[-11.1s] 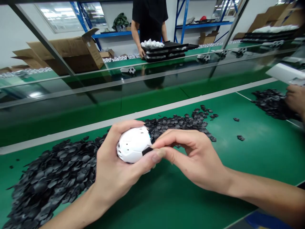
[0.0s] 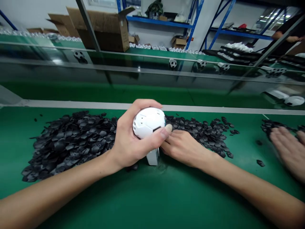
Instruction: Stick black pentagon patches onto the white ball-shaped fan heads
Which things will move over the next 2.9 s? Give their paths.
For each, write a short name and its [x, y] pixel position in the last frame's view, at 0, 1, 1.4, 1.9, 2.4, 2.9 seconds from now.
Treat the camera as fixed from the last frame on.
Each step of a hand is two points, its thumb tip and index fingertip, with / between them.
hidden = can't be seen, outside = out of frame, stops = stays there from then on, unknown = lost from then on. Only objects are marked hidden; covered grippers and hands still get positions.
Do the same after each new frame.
white handheld fan with ball-shaped head: [150, 128] [150, 133] [157, 149] [158, 151] [156, 150] [154, 155]
black pentagon patch: hidden [169, 133] [166, 132] [161, 135] [161, 136] hidden
left hand: [170, 127]/[161, 111] [164, 118]/[159, 114] [163, 115]/[158, 122] [166, 120]/[161, 124] [166, 121]/[161, 125] [170, 124]/[164, 131]
right hand: [161, 141]/[161, 146] [166, 133]/[171, 134] [164, 135]/[166, 137] [158, 136]/[164, 141] [152, 141]/[165, 136] [151, 157]/[165, 135]

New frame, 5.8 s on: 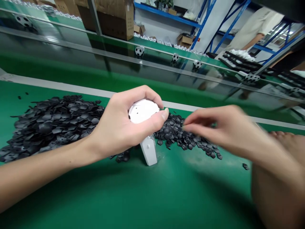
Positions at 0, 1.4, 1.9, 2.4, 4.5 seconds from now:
white handheld fan with ball-shaped head: [145, 124] [143, 126] [147, 128] [152, 129] [145, 130]
black pentagon patch: hidden [164, 131] [176, 113] hidden [172, 148]
left hand: [169, 112]/[160, 114] [166, 115]/[157, 112] [164, 94]/[159, 108] [171, 103]/[160, 124] [175, 198]/[175, 111]

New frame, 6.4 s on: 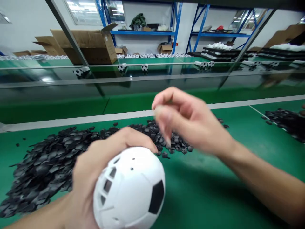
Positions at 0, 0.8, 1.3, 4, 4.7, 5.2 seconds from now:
white handheld fan with ball-shaped head: [130, 190] [141, 159] [110, 113] hidden hidden [112, 89]
black pentagon patch: [156, 197] [155, 152] [92, 102] hidden hidden hidden
left hand: [157, 183]/[147, 161] [161, 163]/[151, 169] [101, 117]/[123, 116] unknown
right hand: [150, 112]/[153, 114] [168, 108]/[171, 109] [184, 127]/[172, 138] unknown

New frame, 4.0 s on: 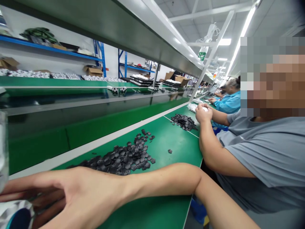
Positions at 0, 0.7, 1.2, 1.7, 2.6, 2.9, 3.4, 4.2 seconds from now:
black pentagon patch: hidden hidden hidden [114, 145] [92, 150] [80, 151] outside outside

